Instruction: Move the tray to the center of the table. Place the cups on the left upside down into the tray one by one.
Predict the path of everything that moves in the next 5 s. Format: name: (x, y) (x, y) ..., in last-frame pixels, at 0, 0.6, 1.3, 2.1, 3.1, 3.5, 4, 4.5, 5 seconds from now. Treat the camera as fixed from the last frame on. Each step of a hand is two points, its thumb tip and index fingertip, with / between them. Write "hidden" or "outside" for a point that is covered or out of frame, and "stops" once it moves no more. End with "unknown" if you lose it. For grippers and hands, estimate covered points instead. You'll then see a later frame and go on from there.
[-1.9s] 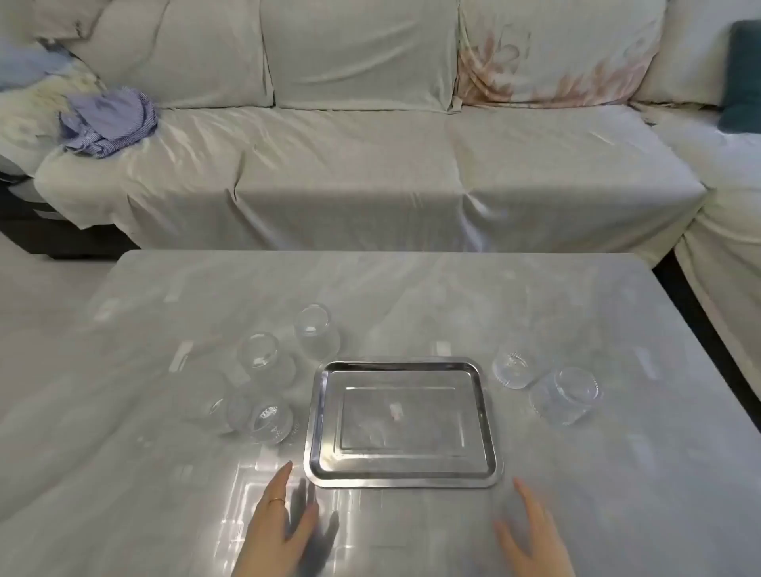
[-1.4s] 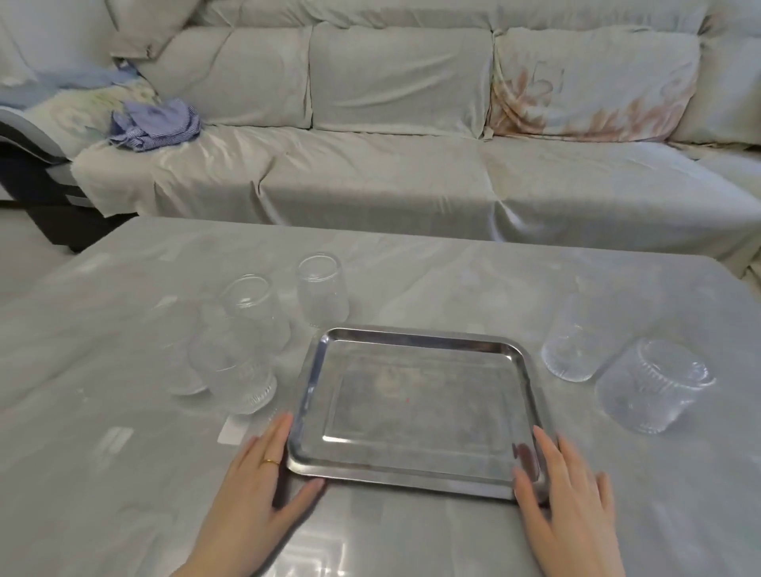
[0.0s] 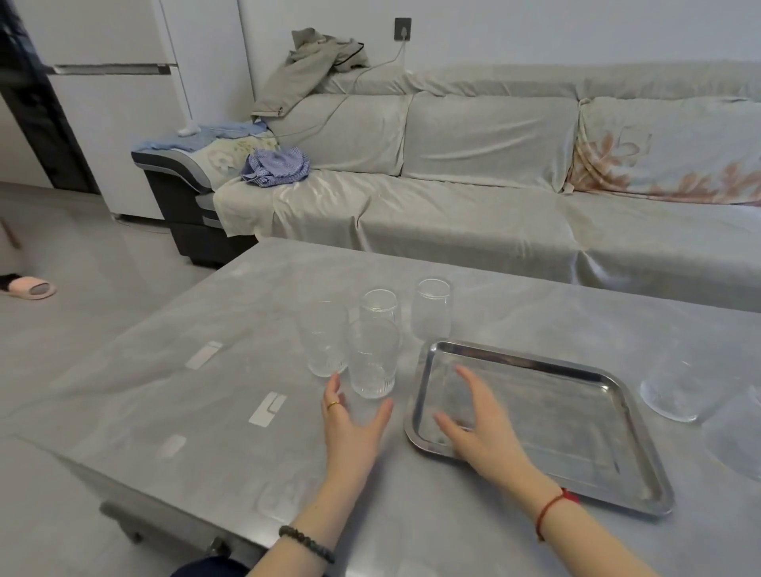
ribbed clear glass cup: (373, 358) (373, 348) (495, 348) (461, 354) stops
ribbed clear glass cup: (323, 339) (323, 339) (323, 339) (323, 339) (323, 339) (326, 337) (390, 370) (544, 373) (538, 374)
left hand: (389, 399)/(337, 371) (404, 363)/(354, 345) (462, 348)/(443, 349) (450, 369)/(439, 330) (336, 353)/(285, 328) (350, 342)/(306, 313) (379, 348)/(392, 360) (513, 377)/(508, 396) (538, 404)/(506, 355)
right hand: (434, 414)/(452, 365) (381, 392)/(392, 345) (471, 350)/(515, 307) (449, 376)/(479, 340) (339, 391)/(358, 345) (321, 375)/(346, 327) (372, 403)/(406, 351) (523, 379)/(574, 340) (514, 375)/(554, 333)

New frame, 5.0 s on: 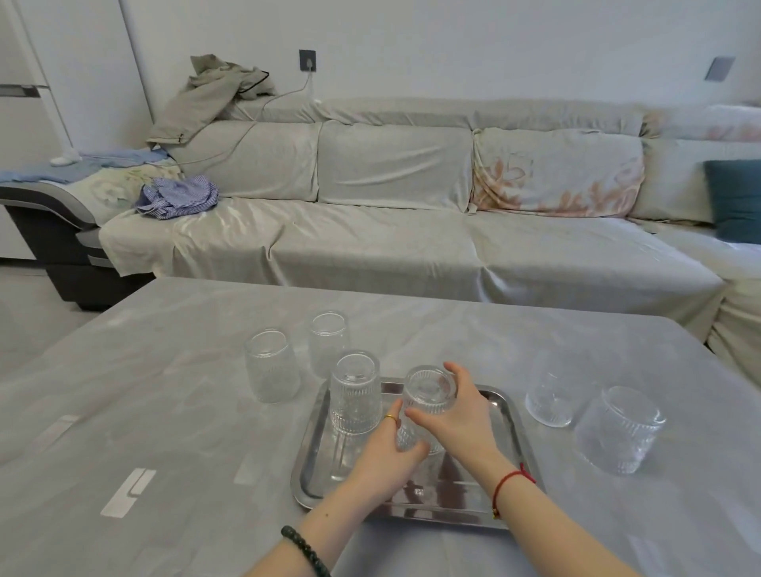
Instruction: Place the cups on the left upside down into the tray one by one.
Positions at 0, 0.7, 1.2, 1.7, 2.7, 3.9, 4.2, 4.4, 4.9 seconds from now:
ribbed clear glass cup: (272, 364) (272, 364) (270, 361) (263, 373) (491, 417) (477, 403) stops
ribbed clear glass cup: (329, 343) (329, 343) (329, 343) (329, 343) (329, 343) (329, 343) (328, 342) (329, 340) (287, 351)
left hand: (426, 437)/(398, 387) (341, 445)/(349, 423) (292, 378)/(248, 349) (288, 382)/(255, 362) (343, 526)/(294, 435) (319, 425)/(282, 389) (335, 347)/(300, 320) (349, 342)/(309, 313) (308, 343)/(267, 318)
right hand: (403, 409)/(440, 360) (402, 434)/(436, 389) (355, 473)/(348, 447) (343, 473)/(340, 440) (459, 442)/(502, 391) (508, 499)/(518, 459) (506, 501)/(513, 462) (497, 489)/(514, 474) (507, 498)/(513, 464)

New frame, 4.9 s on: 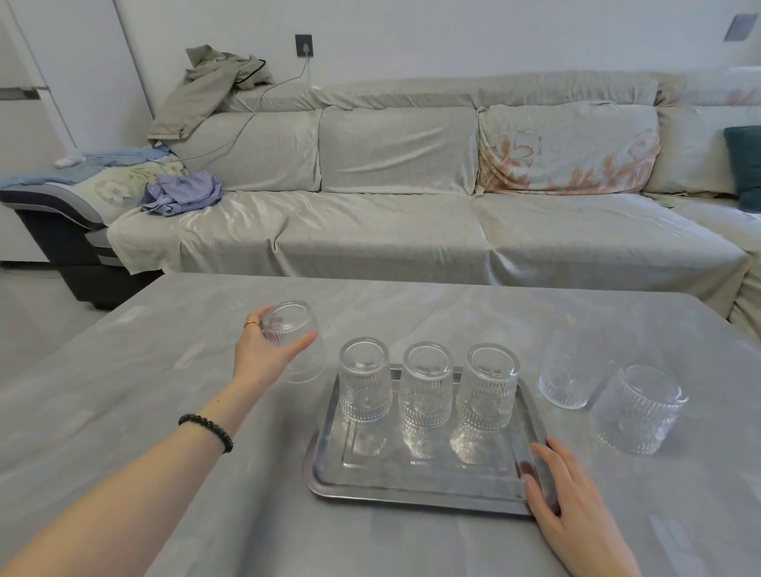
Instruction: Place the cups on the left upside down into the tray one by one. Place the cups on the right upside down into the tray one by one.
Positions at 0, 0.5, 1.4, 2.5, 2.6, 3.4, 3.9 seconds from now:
ribbed clear glass cup: (294, 340) (335, 434) (354, 432) stops
ribbed clear glass cup: (639, 409) (639, 409) (639, 409) (638, 404) (640, 404) (436, 434) (425, 435)
left hand: (314, 331)/(273, 308) (354, 439)/(326, 391) (370, 482)/(326, 400) (372, 499)/(334, 422) (373, 500)/(333, 422) (370, 502)/(319, 417) (370, 500)/(318, 417)
right hand: (523, 481)/(528, 447) (525, 479)/(529, 448) (528, 474)/(530, 442) (607, 409)/(661, 386) (605, 408)/(660, 384) (405, 455)/(448, 399) (407, 465)/(448, 394)

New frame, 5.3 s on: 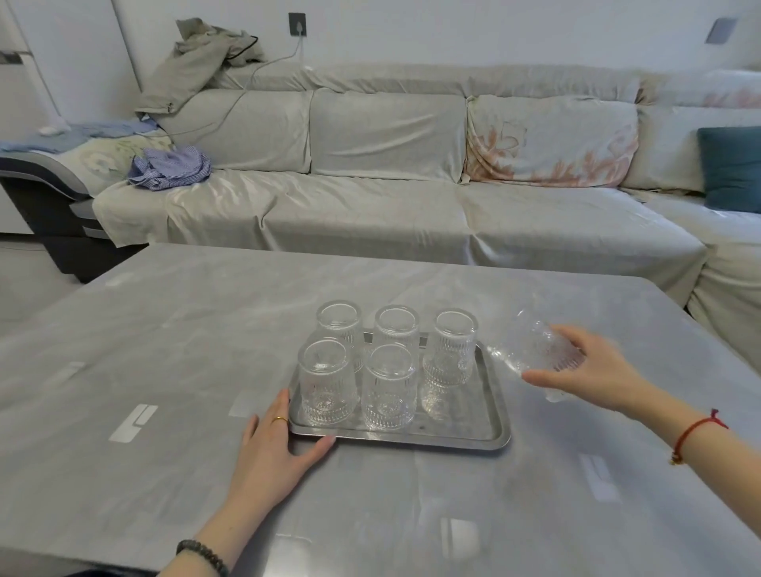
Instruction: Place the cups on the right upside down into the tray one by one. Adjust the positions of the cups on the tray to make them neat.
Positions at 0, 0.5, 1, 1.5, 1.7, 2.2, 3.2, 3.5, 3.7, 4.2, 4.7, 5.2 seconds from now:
ribbed clear glass cup: (451, 346) (451, 346) (451, 346) (451, 346) (448, 334) stops
ribbed clear glass cup: (535, 345) (458, 383) (453, 391) stops
left hand: (333, 431)/(284, 380) (330, 431)/(281, 381) (329, 430)/(284, 383) (324, 313)/(310, 295) (341, 316)/(329, 296) (343, 313)/(326, 300) (342, 365)/(336, 351) (329, 407)/(312, 362) (330, 400)/(317, 370) (332, 401)/(314, 359) (328, 422)/(300, 369) (310, 437)/(278, 388)
right hand: (519, 377)/(532, 335) (447, 398)/(461, 339) (430, 393)/(449, 343) (461, 323)/(472, 311) (455, 327)/(465, 313) (428, 318)/(438, 289) (375, 382)/(389, 326) (436, 407)/(487, 333) (438, 412)/(475, 349) (449, 423)/(475, 389) (434, 428)/(427, 408) (489, 445)/(510, 415)

